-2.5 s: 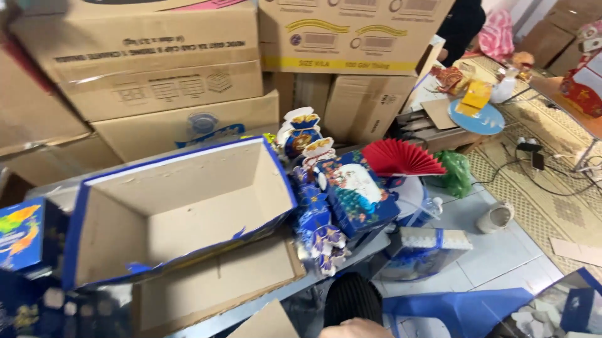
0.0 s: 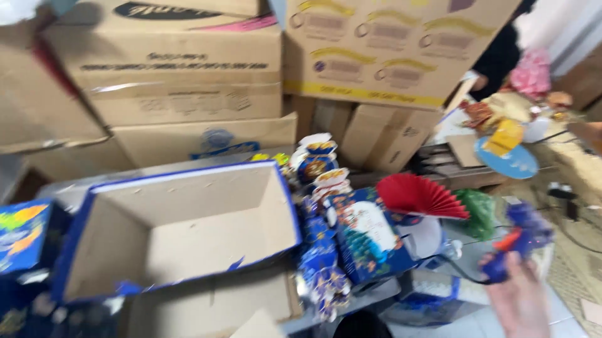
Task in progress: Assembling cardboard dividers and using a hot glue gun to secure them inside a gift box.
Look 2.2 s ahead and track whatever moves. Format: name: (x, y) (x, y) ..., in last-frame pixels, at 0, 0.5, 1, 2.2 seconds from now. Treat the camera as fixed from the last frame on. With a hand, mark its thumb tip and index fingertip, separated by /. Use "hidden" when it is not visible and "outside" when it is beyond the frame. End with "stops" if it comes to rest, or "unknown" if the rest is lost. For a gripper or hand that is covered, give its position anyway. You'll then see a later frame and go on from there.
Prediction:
blue hot glue gun: (519, 240) (487, 261) (488, 293) (554, 305)
right hand: (510, 258)/(507, 250) (459, 289)/(463, 286) (460, 300)/(455, 301) (473, 308)/(484, 287)

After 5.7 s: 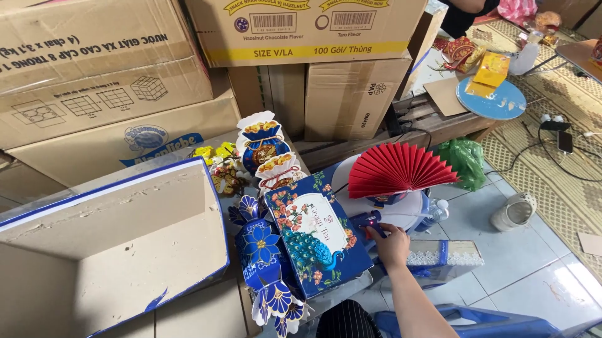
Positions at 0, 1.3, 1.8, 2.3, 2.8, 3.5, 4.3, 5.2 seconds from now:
slotted cardboard divider strip: (193, 317) (213, 295) (219, 287) (250, 235) (286, 189) (184, 267) (140, 288) (143, 285)
right hand: (368, 229)/(381, 226) outside/(174, 337) outside outside outside outside outside outside

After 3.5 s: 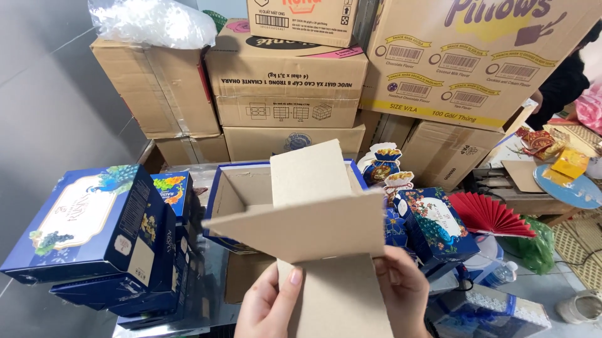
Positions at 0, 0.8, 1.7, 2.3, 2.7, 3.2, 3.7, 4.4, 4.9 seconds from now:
slotted cardboard divider strip: (325, 268) (319, 271) (304, 287) (286, 265) (287, 265) (312, 265) (295, 213) (312, 188) (304, 198)
slotted cardboard divider strip: (310, 233) (275, 238) (272, 238) (258, 276) (253, 268) (278, 206) (301, 191) (316, 175) (308, 186)
left hand: (298, 270)/(312, 255) (284, 266)/(298, 268) (301, 298)/(285, 264) (267, 284)/(276, 272) (252, 283)/(266, 274) (279, 274)/(281, 249) (290, 209)/(282, 207) (291, 179)/(289, 176) (283, 188)/(284, 192)
right hand: (380, 262)/(376, 249) (357, 271)/(349, 260) (346, 284)/(341, 272) (341, 313)/(332, 269) (358, 306)/(331, 280) (385, 283)/(365, 268) (369, 284)/(357, 270) (375, 272)/(362, 261) (369, 247)/(357, 242)

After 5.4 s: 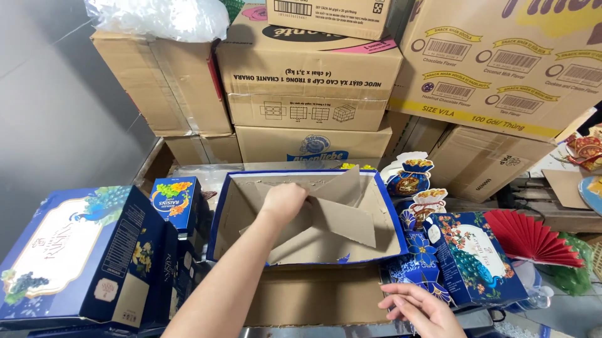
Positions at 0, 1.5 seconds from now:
right hand: (395, 299)/(381, 288) (418, 320)/(401, 305)

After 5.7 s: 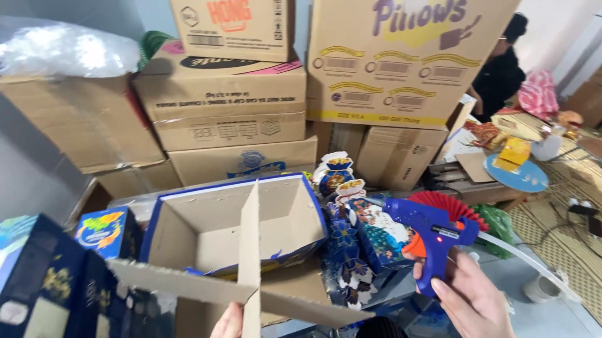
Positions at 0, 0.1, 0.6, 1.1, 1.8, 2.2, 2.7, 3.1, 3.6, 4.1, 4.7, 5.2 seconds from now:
blue hot glue gun: (433, 231) (425, 236) (436, 216) (477, 237) (384, 272) (372, 273) (371, 274) (364, 280) (363, 281) (364, 279) stops
slotted cardboard divider strip: hidden (250, 270) (245, 263) (258, 268) (258, 284) (259, 296) (254, 287) (261, 288) stops
slotted cardboard divider strip: hidden (229, 284) (222, 273) (234, 275) (220, 292) (215, 312) (216, 300) (221, 301) stops
right hand: (435, 280)/(429, 242) (427, 287)/(422, 249) (437, 252)/(428, 234) (464, 262)/(451, 252) (376, 295)/(363, 288) (358, 300)/(355, 290) (353, 305)/(355, 303) (346, 306)/(351, 305) (344, 308)/(355, 310) (347, 305)/(356, 306) (348, 303)/(352, 302) (347, 299)/(352, 301)

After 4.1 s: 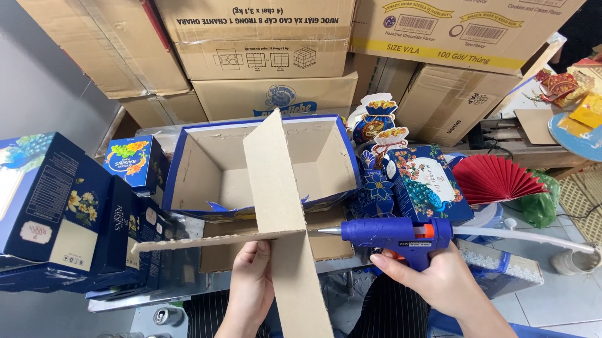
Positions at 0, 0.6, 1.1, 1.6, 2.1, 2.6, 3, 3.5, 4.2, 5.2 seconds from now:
blue hot glue gun: (401, 235) (401, 234) (401, 231) (402, 230) (401, 230) (408, 230) (404, 230) (409, 231) (409, 229) (416, 224)
slotted cardboard divider strip: (284, 231) (286, 232) (284, 230) (280, 228) (280, 228) (278, 228) (279, 228) (275, 228) (273, 227) (266, 224)
slotted cardboard divider strip: (243, 238) (244, 238) (244, 236) (240, 236) (239, 236) (239, 236) (239, 236) (236, 235) (234, 235) (229, 231)
left hand: (264, 242)/(276, 235) (266, 241)/(278, 235) (264, 241)/(277, 232) (260, 240)/(274, 231) (260, 239)/(274, 233) (259, 239)/(272, 232) (260, 239)/(275, 232) (257, 240)/(271, 232) (255, 239)/(271, 234) (249, 237)/(263, 229)
right hand: (377, 258)/(387, 260) (379, 257)/(383, 255) (379, 253)/(383, 254) (381, 252)/(380, 245) (380, 253)/(379, 245) (386, 251)/(387, 247) (384, 251)/(383, 242) (388, 251)/(390, 251) (389, 249)/(391, 248) (398, 246)/(401, 247)

